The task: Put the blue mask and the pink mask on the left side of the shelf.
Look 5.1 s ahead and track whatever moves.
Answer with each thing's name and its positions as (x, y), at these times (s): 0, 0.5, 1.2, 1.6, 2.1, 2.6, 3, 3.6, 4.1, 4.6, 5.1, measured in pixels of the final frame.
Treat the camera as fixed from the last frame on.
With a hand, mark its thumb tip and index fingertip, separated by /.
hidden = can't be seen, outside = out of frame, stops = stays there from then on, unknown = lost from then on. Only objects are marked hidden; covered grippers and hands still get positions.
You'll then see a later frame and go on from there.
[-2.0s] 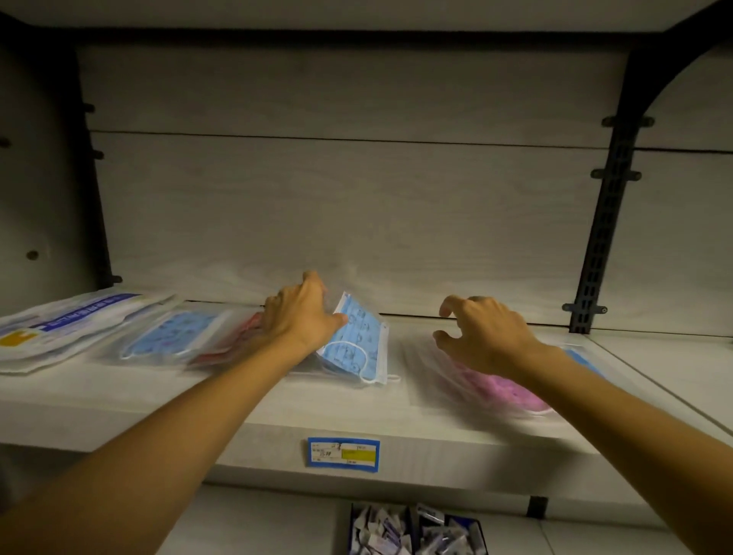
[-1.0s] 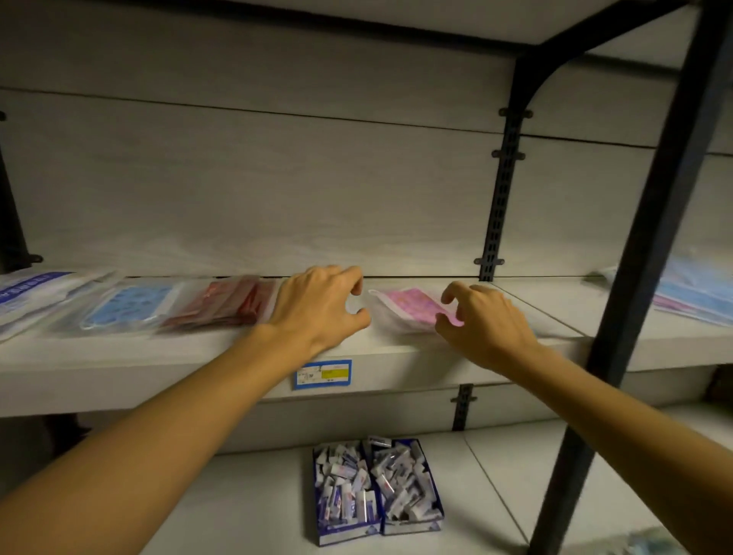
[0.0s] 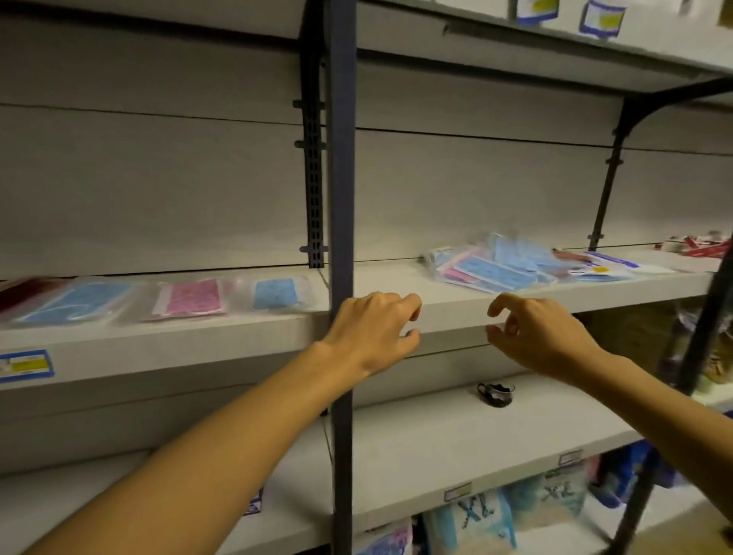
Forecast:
bagged blue patterned mask: (495, 272) (495, 272) (495, 272) (495, 272) (485, 276) (491, 274) (493, 274) (497, 273) (514, 244) (500, 252) (396, 295)
bagged plain blue mask: (529, 255) (529, 255) (529, 255) (529, 255) (529, 255) (529, 254) (529, 250) (531, 246) (532, 221) (491, 238) (394, 259)
left hand: (424, 319)/(418, 304) (499, 291)/(487, 288) (498, 258)/(488, 258) (488, 268)/(463, 273) (482, 269)/(451, 279) (478, 264)/(470, 268) (479, 263)/(468, 267) (478, 270)/(476, 272) (487, 243)/(487, 243) (464, 261)/(470, 254) (328, 308)/(321, 297)
right hand: (481, 328)/(484, 310) (554, 311)/(554, 300) (568, 254)/(570, 242) (560, 255)/(564, 252) (543, 256)/(559, 263) (564, 250)/(558, 241) (565, 247)/(563, 247) (565, 245)/(563, 246) (568, 226)/(564, 228) (532, 237)/(534, 242) (450, 256)/(448, 255)

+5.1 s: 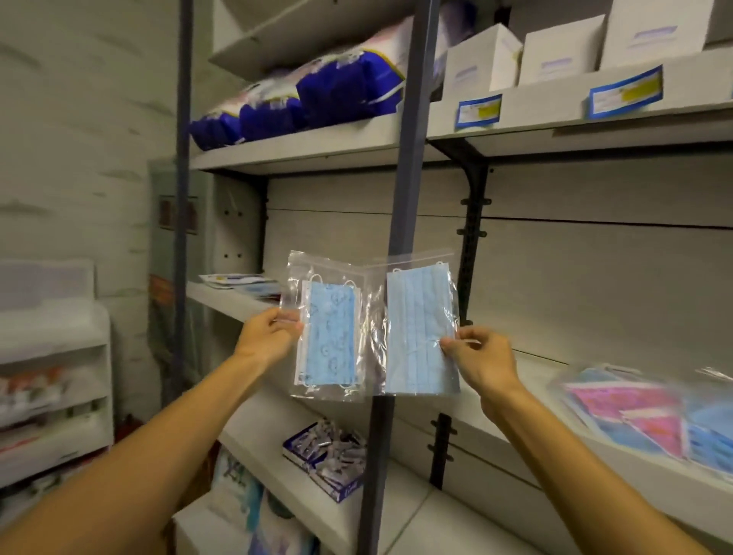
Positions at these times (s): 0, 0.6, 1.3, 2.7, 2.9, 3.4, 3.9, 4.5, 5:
bagged blue patterned mask: (329, 333) (215, 333) (253, 280) (309, 303) (311, 305) stops
bagged plain blue mask: (420, 330) (313, 314) (336, 265) (361, 284) (360, 284) (345, 270) (309, 258) (308, 256) (336, 268)
left hand: (297, 325)/(303, 320) (201, 324)/(203, 324) (243, 274)/(244, 271) (306, 290)/(308, 289) (307, 294)/(307, 290) (283, 279)/(284, 273) (241, 262)/(246, 259) (241, 261)/(247, 259) (281, 277)/(284, 278)
right hand: (440, 337)/(447, 338) (326, 311)/(327, 311) (341, 267)/(345, 265) (355, 284)/(364, 284) (355, 284)/(365, 284) (339, 270)/(348, 269) (302, 258)/(309, 257) (300, 256)/(308, 255) (327, 270)/(332, 269)

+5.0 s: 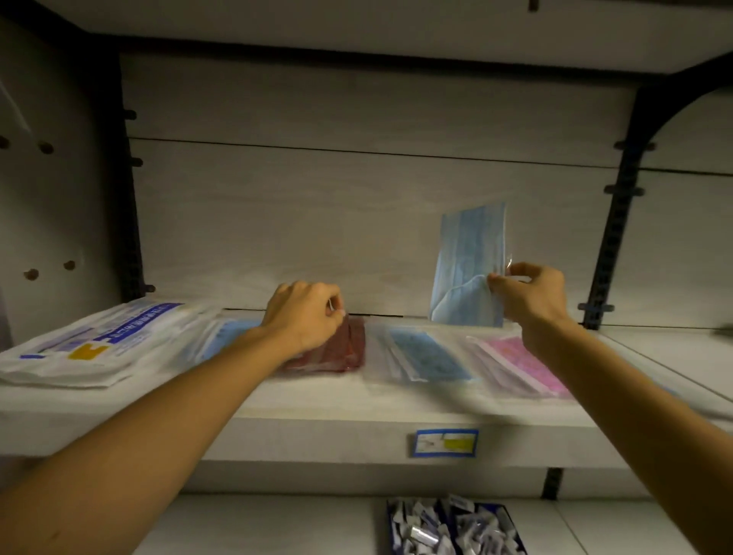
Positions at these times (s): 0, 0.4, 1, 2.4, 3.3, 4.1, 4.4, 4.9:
bagged plain blue mask: (470, 266) (491, 270) (498, 285) (493, 283) (609, 268) (640, 263) (640, 259) (607, 260)
bagged blue patterned mask: (589, 355) (589, 355) (589, 355) (589, 355) (589, 355) (599, 367) (607, 350) (525, 305)
left hand: (343, 305)/(340, 306) (410, 345)/(369, 342) (387, 343)/(381, 338) (396, 345)/(380, 331) (491, 324)/(490, 326) (644, 371)/(603, 367) (639, 344)/(626, 352) (539, 298)/(534, 308)
right hand: (488, 274)/(496, 271) (524, 275)/(531, 270) (542, 290)/(543, 284) (536, 288)/(537, 283) (660, 270)/(660, 267) (711, 268)/(727, 273) (720, 266)/(725, 271) (695, 269)/(681, 269)

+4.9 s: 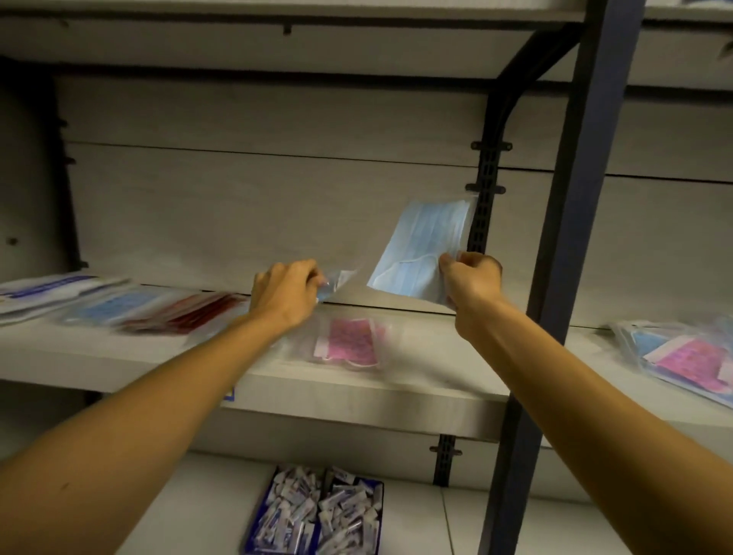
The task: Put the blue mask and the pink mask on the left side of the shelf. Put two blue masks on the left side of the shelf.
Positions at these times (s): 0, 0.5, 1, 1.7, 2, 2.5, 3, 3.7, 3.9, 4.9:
bagged plain blue mask: (421, 249) (418, 269) (439, 294) (445, 353) (440, 347) stops
bagged blue patterned mask: (330, 285) (253, 323) (250, 327) (250, 327) (250, 327) (250, 327) (250, 327) hidden hidden hidden
left hand: (317, 275)/(316, 284) (240, 298)/(246, 307) (269, 294)/(269, 301) (309, 292)/(311, 293) (324, 299)/(327, 296) (428, 317)/(430, 311) outside/(706, 405) outside (730, 352)/(716, 353) outside
right hand: (444, 255)/(446, 256) (425, 270)/(434, 273) (443, 291)/(453, 288) (446, 328)/(458, 318) (401, 318)/(417, 301) (495, 339)/(513, 330) outside outside outside outside

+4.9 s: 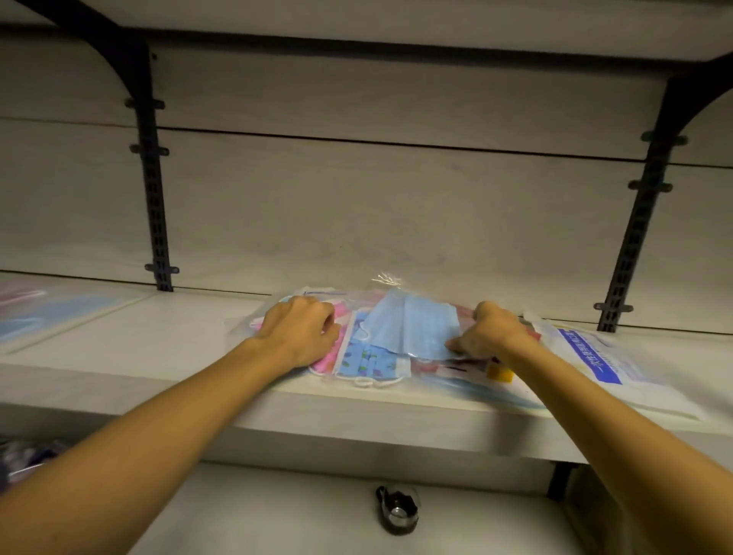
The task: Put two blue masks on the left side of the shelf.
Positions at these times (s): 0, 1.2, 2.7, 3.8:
bagged plain blue mask: (387, 322) (402, 321) outside outside
bagged plain blue mask: (432, 327) (511, 307) (130, 272) (100, 249)
left hand: (339, 318)/(329, 320) (372, 329)/(357, 323) outside outside
right hand: (448, 341)/(467, 328) (551, 327)/(553, 313) (130, 285)/(155, 274) (77, 264)/(99, 256)

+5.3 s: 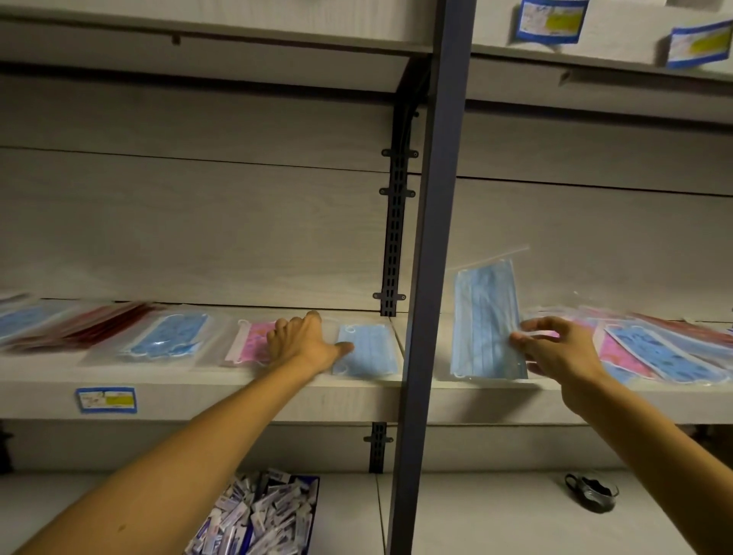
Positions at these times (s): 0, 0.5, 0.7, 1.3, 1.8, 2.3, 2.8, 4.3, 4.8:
bagged plain blue mask: (366, 349) (350, 356) (350, 356) (350, 356) (350, 356) hidden hidden hidden hidden
bagged plain blue mask: (487, 319) (538, 313) (572, 310) (415, 274) (370, 323) (370, 347) (370, 347) (370, 347) hidden
left hand: (351, 340)/(317, 323) (322, 324)/(309, 319) (310, 318)/(301, 315) (259, 323)/(260, 321) (235, 300)/(239, 296) (228, 302)/(233, 295) (266, 346)/(272, 334) (654, 356)/(643, 349) (668, 357)/(617, 345)
right hand: (507, 335)/(516, 329) (553, 336)/(566, 328) (582, 334)/(600, 323) (383, 307)/(403, 294) (353, 322)/(363, 307) (364, 340)/(374, 312) (326, 348)/(349, 332) outside outside

